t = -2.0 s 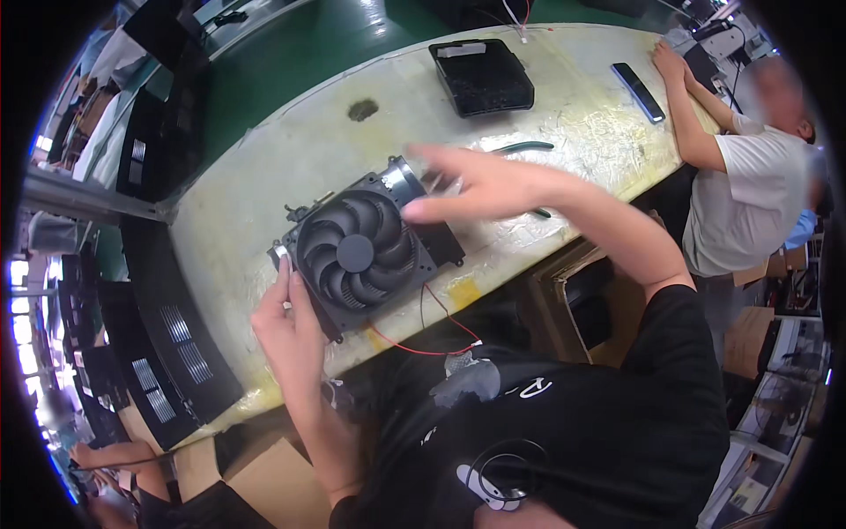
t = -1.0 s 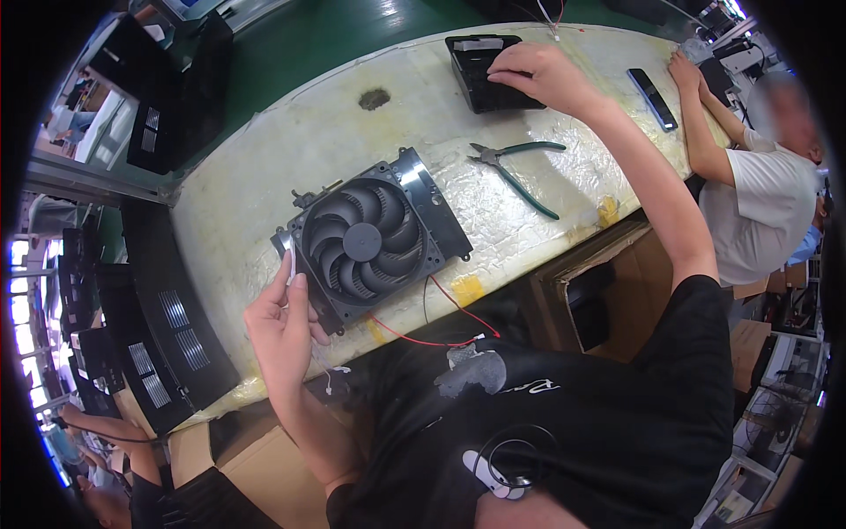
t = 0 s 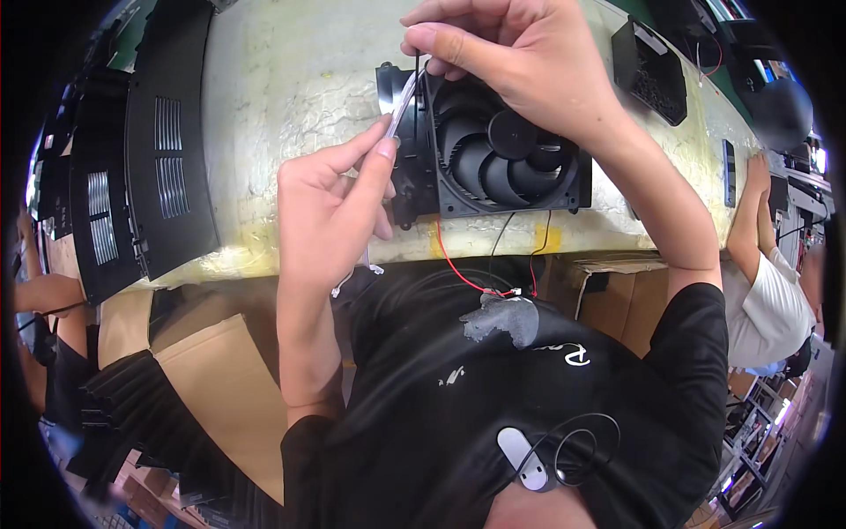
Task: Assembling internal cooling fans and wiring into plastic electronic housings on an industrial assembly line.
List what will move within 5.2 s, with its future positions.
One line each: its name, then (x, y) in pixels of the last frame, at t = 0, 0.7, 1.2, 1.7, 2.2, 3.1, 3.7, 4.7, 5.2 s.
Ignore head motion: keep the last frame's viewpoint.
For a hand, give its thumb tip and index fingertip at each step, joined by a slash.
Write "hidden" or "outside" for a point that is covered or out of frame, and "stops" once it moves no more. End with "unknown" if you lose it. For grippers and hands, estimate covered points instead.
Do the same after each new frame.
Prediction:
thin black cable tie: (418, 63) hidden hidden hidden hidden hidden (405, 148) (410, 145) (413, 144)
left hand: (390, 148)/(392, 126) (398, 178)/(399, 154) (416, 176)/(381, 179) (393, 193)/(397, 188) (391, 197)/(369, 199) (399, 157)/(390, 123) (402, 167)/(395, 114) (405, 168)/(404, 134) (413, 169)/(413, 150)
right hand: (422, 30)/(408, 29) (416, 98)/(415, 94) (431, 117)/(436, 119) (438, 121)/(453, 125) (436, 133)/(426, 124) (431, 124)/(389, 91) (426, 126)/(394, 95) (430, 141)/(386, 106) (448, 140)/(451, 136)

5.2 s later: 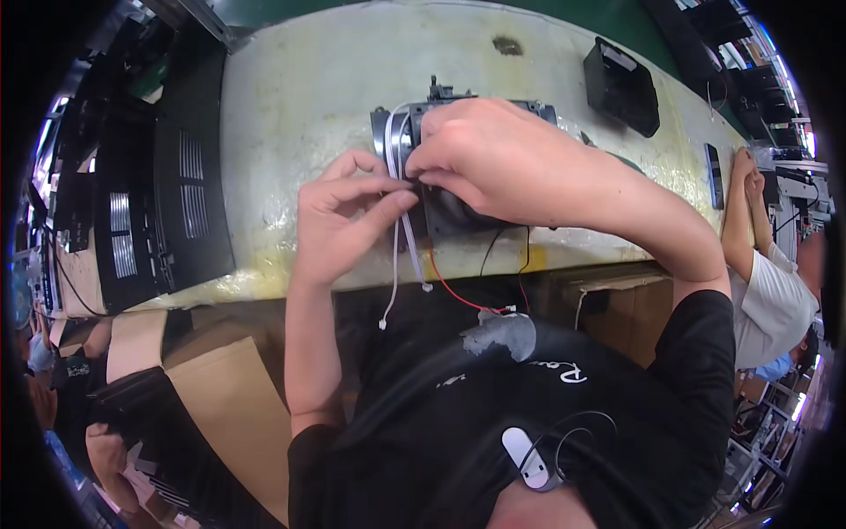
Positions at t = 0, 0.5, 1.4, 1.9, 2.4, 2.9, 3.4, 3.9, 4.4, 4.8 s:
black cooling fan assembly with heatsink and wires: (456, 198) (456, 198) (456, 198) (456, 198) (456, 198) (456, 198) (456, 198) (502, 154) (524, 161) (653, 143)
black U-shaped plastic housing: hidden hidden hidden hidden hidden hidden outside outside outside (450, 37)
green-handled cutting pliers: (607, 219) (607, 219) (596, 181) (470, 197) (438, 201) (620, 181) stops
thin black cable tie: (407, 181) (414, 203) (389, 197) (364, 195) (367, 186) (306, 298) hidden hidden hidden hidden
left hand: (409, 203)/(408, 187) (400, 206)/(409, 189) (388, 203)/(384, 188) (373, 197)/(369, 193) (382, 192)/(377, 194) (299, 302)/(303, 305) (326, 327)/(315, 331) outside outside (408, 58)/(335, 59)
right hand: (436, 176)/(439, 173) (435, 214)/(440, 212) (593, 203)/(612, 167) (541, 210)/(485, 167) (504, 221)/(461, 182) (609, 186)/(620, 162) (483, 212)/(445, 164) (520, 204)/(493, 173) (529, 197)/(521, 148) (673, 195)/(668, 138)

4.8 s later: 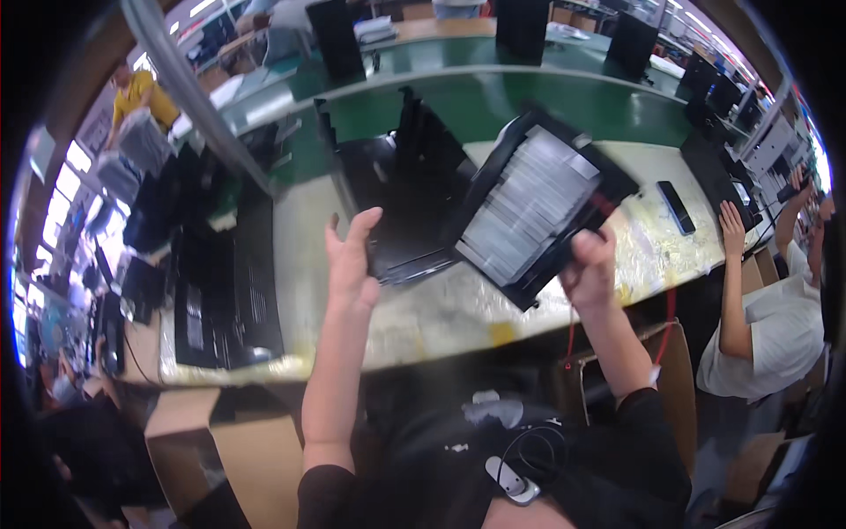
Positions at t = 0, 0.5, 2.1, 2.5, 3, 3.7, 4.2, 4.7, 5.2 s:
black cooling fan assembly with heatsink and wires: (539, 209) (531, 300) (498, 297) (483, 297) (467, 281) (438, 232) (480, 83) (500, 80) (500, 80)
black U-shaped plastic housing: (397, 192) (410, 254) (400, 274) (400, 279) (431, 265) (426, 221) (483, 93) (497, 87) (497, 87)
left hand: (376, 210)/(342, 213) (353, 239)/(363, 241) (367, 312)/(369, 287) (368, 306)/(363, 291) (347, 304)/(344, 290) (351, 289)/(386, 270) (443, 69)/(444, 70) (411, 84)/(372, 99) (295, 125)/(292, 148)
right hand: (575, 238)/(568, 198) (611, 292)/(564, 272) (545, 294)/(516, 278) (537, 297)/(504, 279) (572, 357)/(548, 318) (488, 178)/(461, 185) (522, 67)/(504, 73) (573, 75)/(561, 84) (554, 142)/(545, 148)

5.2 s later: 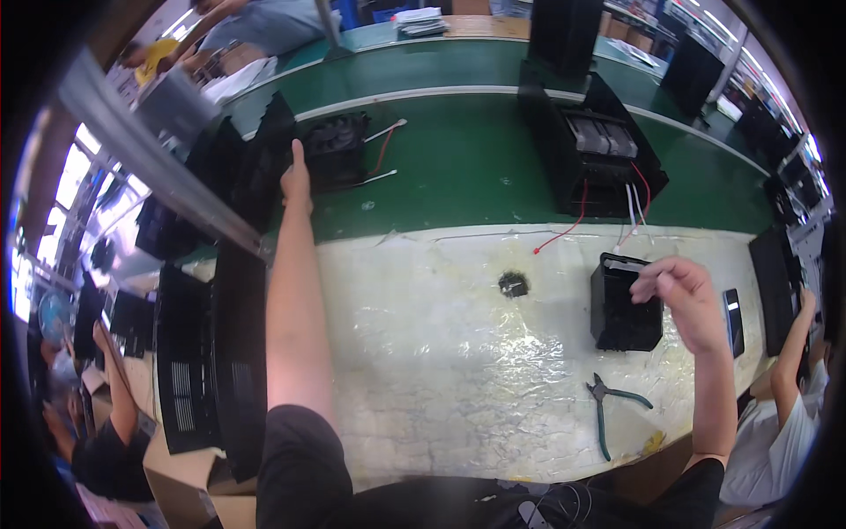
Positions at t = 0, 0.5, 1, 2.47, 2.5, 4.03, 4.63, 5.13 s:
black cooling fan assembly with heatsink and wires: (333, 149) (338, 156) outside (500, 476) (491, 468) (453, 476) stops
thin black cable tie: hidden hidden hidden hidden hidden (465, 439) (402, 425) hidden
left hand: (301, 143)/(299, 167) (341, 140)/(311, 134) (411, 452)/(338, 389) (414, 476)/(413, 449) (411, 468)/(408, 441) (388, 463)/(391, 441) (396, 467)/(405, 447) (405, 478)/(408, 459)
right hand: (661, 275)/(644, 273) (616, 324)/(603, 311) (548, 429)/(553, 170) (540, 453)/(553, 374) (529, 446)/(541, 372) (535, 403)/(516, 403) (408, 410)/(394, 398) (418, 442)/(406, 433)

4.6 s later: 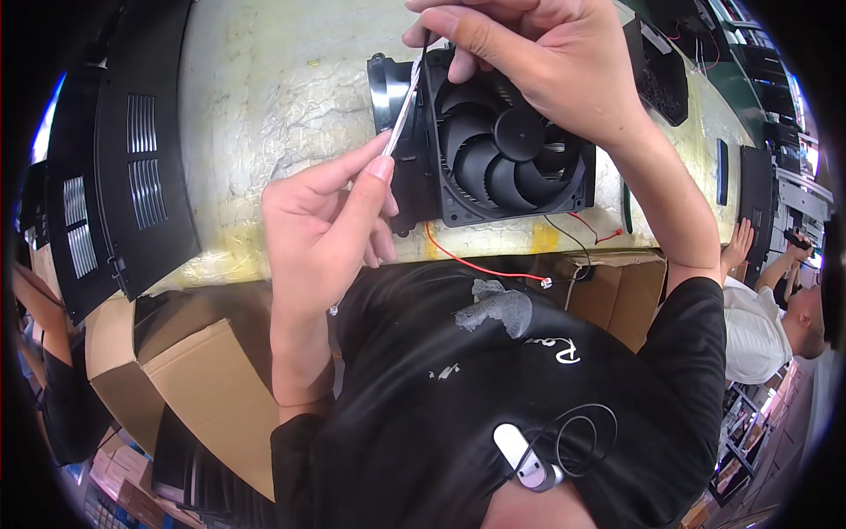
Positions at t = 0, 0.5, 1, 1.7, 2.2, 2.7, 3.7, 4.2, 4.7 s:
thin black cable tie: (424, 53) hidden hidden hidden (414, 132) (410, 127) (416, 147) (407, 151) (399, 155)
left hand: (384, 167)/(396, 139) (401, 181)/(403, 152) (405, 176)/(366, 149) (395, 162)/(394, 142) (416, 154)/(409, 138) (411, 142)/(395, 120) (408, 159)/(410, 139) (395, 172)/(401, 151) (391, 173)/(402, 145)
right hand: (449, 15)/(420, 7) (441, 91)/(424, 76) (424, 116)/(415, 105) (433, 122)/(407, 97) (439, 116)/(409, 92) (438, 111)/(408, 88) (438, 148)/(446, 130) (434, 206)/(444, 196) (614, 136)/(623, 106)

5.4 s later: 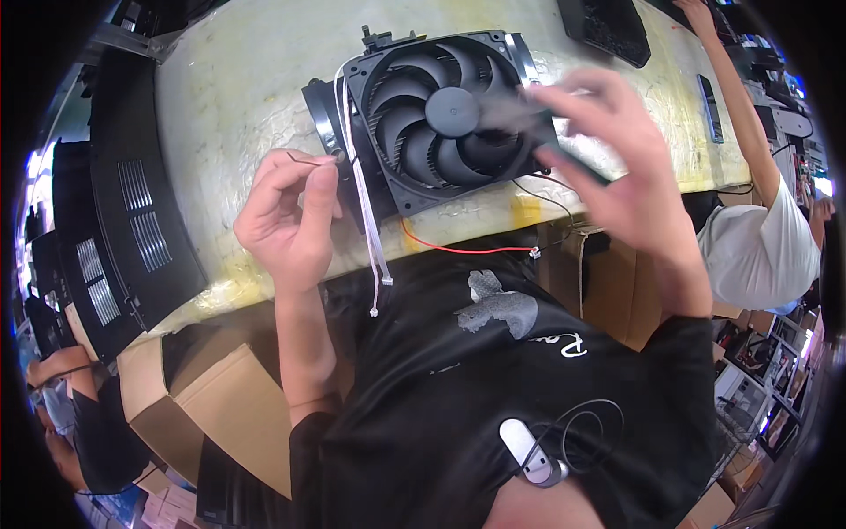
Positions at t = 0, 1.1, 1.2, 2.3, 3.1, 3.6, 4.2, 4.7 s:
black cooling fan assembly with heatsink and wires: (434, 122) (434, 122) (434, 122) (639, 14) (777, 135) (663, 65) (660, 78) (741, 74)
black U-shaped plastic housing: hidden hidden hidden outside (346, 60) (364, 90) stops
green-handled cutting pliers: (535, 130) (624, 108) (599, 116) stops
thin black cable tie: (320, 160) (296, 287) hidden hidden hidden hidden hidden hidden
left hand: (332, 166)/(329, 160) (284, 291)/(287, 292) (285, 287)/(287, 290) unknown
right hand: (569, 149)/(545, 90) (617, 116)/(633, 88) (606, 101)/(623, 68) (652, 92)/(685, 42) unknown

